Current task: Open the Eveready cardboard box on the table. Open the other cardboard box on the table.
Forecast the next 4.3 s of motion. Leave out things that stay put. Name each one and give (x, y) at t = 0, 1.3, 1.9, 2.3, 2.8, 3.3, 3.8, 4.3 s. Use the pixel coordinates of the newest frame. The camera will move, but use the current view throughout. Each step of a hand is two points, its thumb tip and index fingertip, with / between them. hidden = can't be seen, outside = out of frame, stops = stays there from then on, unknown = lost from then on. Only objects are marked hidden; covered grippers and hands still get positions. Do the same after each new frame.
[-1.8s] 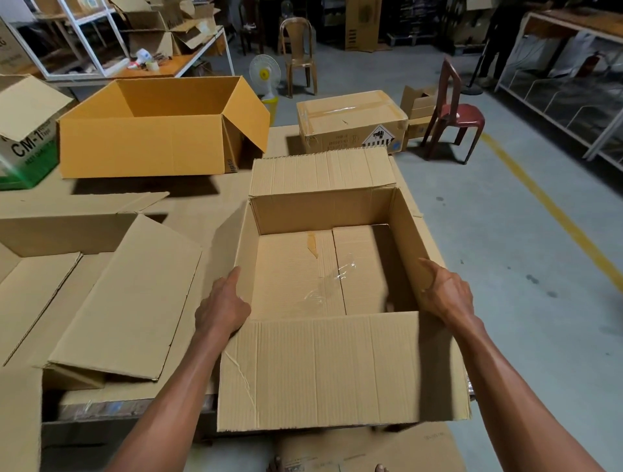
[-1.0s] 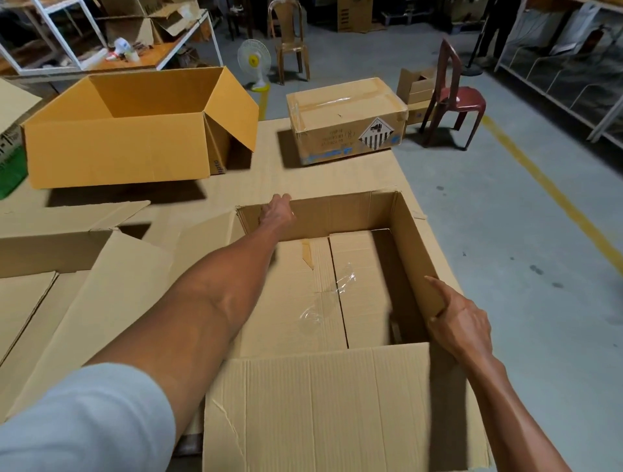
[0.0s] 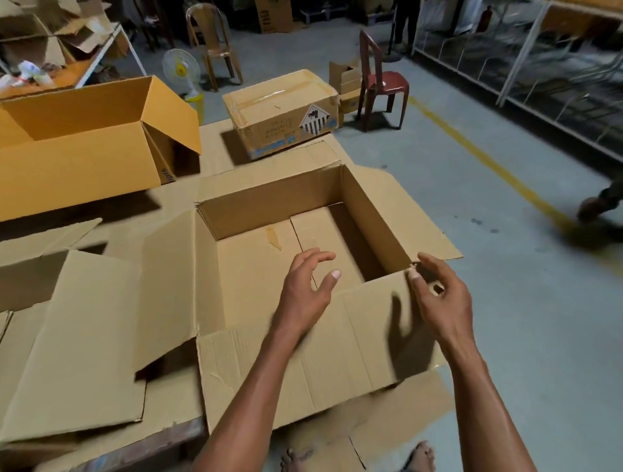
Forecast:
taped cardboard box with blue print and hazard label: (282, 113) (282, 113) (282, 113) (282, 113) (282, 113) (282, 113) (284, 112) (272, 97)
left hand: (335, 272)/(336, 257) (529, 167)/(525, 167) (447, 99)/(445, 97) (401, 82)/(395, 80) (350, 54)/(345, 53) (328, 67)/(324, 66) (316, 85)/(311, 105) (318, 89)/(307, 95)
right hand: (414, 271)/(418, 253) (554, 176)/(547, 174) (461, 100)/(456, 98) (407, 73)/(403, 72) (354, 58)/(351, 57) (305, 58)/(301, 60) (295, 76)/(280, 94) (297, 73)/(280, 72)

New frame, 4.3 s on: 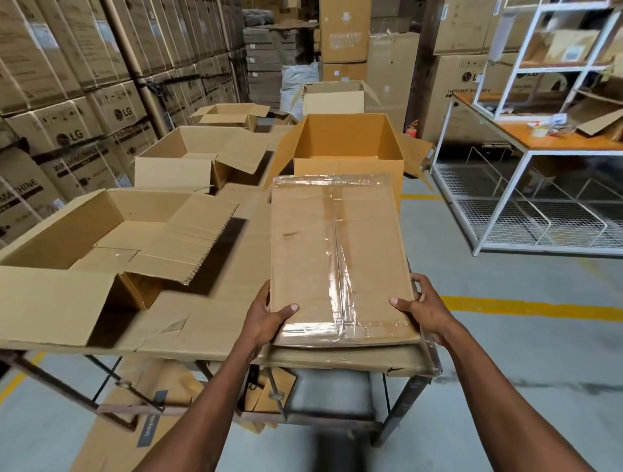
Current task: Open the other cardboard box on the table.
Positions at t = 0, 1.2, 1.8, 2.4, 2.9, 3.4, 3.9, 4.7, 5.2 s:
taped cardboard box with blue print and hazard label: (339, 263) (342, 246) (345, 247) (349, 246) (347, 291) stops
left hand: (297, 310)/(281, 285) (253, 170)/(255, 180) (279, 185)/(276, 186) (284, 285)/(265, 256) (286, 341)/(277, 308) (283, 294)/(287, 272) (300, 319)/(299, 313) (348, 316)/(334, 307) (386, 302)/(369, 292)
right hand: (387, 302)/(405, 279) (445, 195)/(443, 190) (422, 185)/(413, 209) (422, 293)/(433, 268) (391, 352)/(409, 329) (408, 300)/(409, 290) (396, 321)/(394, 320) (366, 352)/(377, 333) (365, 351)/(380, 327)

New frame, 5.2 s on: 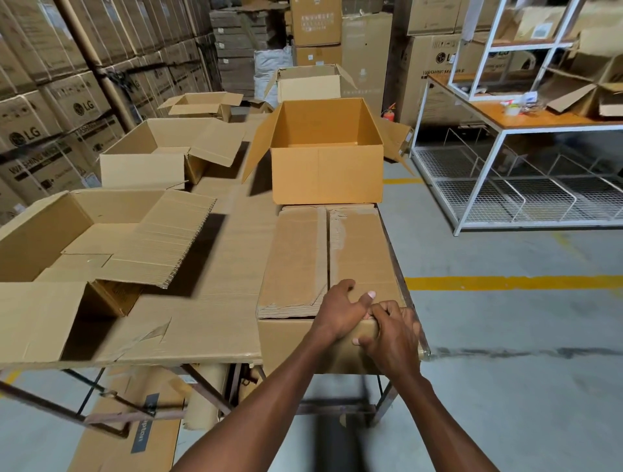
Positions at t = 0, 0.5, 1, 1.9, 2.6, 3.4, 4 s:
left hand: (372, 291)/(354, 282) (297, 272)/(271, 244) (268, 310)/(270, 281) (265, 309)/(269, 281) (264, 308)/(269, 280) (269, 303)/(271, 285) (264, 367)/(268, 352)
right hand: (354, 341)/(367, 315) (353, 341)/(363, 319) (353, 341)/(362, 318) (296, 290)/(321, 260) (391, 309)/(389, 283) (375, 300)/(390, 276) (366, 325)/(361, 311)

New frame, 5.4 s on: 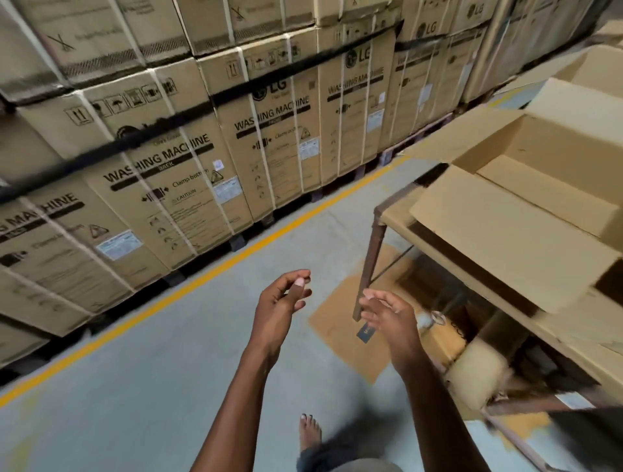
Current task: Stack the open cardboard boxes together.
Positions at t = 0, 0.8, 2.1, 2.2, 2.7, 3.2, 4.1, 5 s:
left hand: (302, 281)/(312, 276) (257, 134)/(266, 134) (459, 38)/(461, 53) (474, 33)/(477, 47) (550, 28)/(555, 29) (610, 25)/(614, 28) outside outside
right hand: (366, 299)/(362, 295) (313, 146)/(313, 145) (480, 68)/(482, 62) (489, 68)/(492, 61) (557, 51)/(562, 47) (572, 55)/(578, 57) (570, 64)/(575, 67) (576, 52)/(582, 54)

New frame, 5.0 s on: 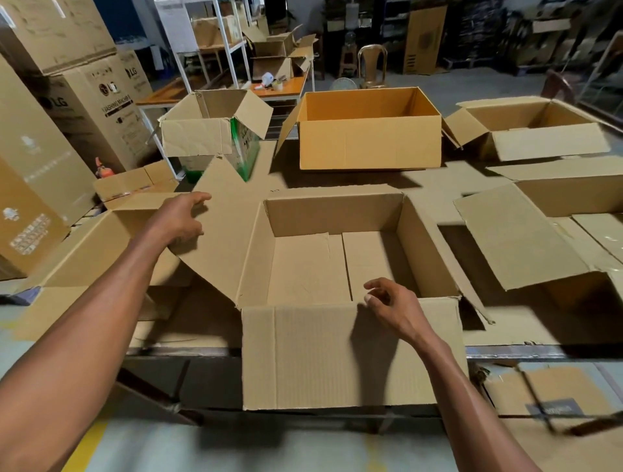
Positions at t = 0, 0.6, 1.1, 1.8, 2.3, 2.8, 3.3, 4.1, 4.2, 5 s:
plain open brown box with wide flaps: (336, 272) (327, 273) (329, 274) (330, 273) (328, 273) (339, 284) (424, 375) outside outside outside
left hand: (201, 232)/(208, 193) (210, 225)/(228, 190) (203, 229)/(225, 195) (211, 222)/(231, 190) (210, 227)/(228, 186) (213, 225)/(227, 168) (310, 248)/(351, 192) outside outside outside
right hand: (368, 296)/(365, 287) (461, 271)/(462, 271) (456, 280)/(460, 290) (463, 208)/(443, 188) (444, 199)/(418, 176) (475, 243)/(458, 193) outside unknown

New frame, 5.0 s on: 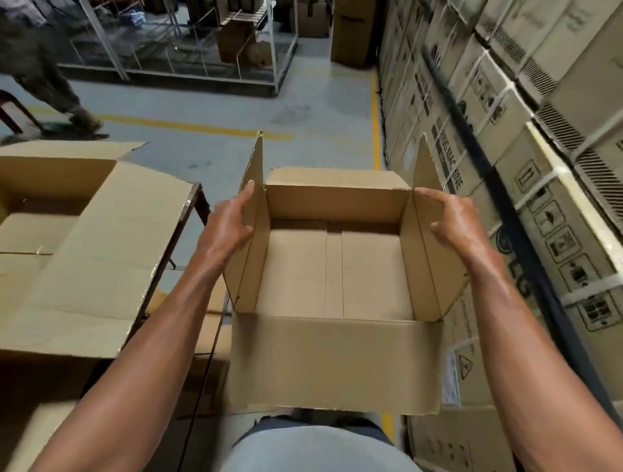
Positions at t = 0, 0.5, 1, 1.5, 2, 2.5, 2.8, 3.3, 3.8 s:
plain open brown box with wide flaps: (338, 272) (323, 149) (281, 91) (212, 60) (127, 48) (36, 47) outside outside outside
left hand: (235, 227)/(248, 178) (249, 125)/(255, 90) (209, 79)/(206, 51) (143, 56)/(130, 31) (59, 51)/(35, 30) outside outside outside outside
right hand: (440, 227)/(423, 187) (396, 117)/(381, 91) (331, 58)/(314, 43) (245, 24)/(226, 12) (147, 13)/(125, 4) (48, 11)/(22, 5) outside outside outside

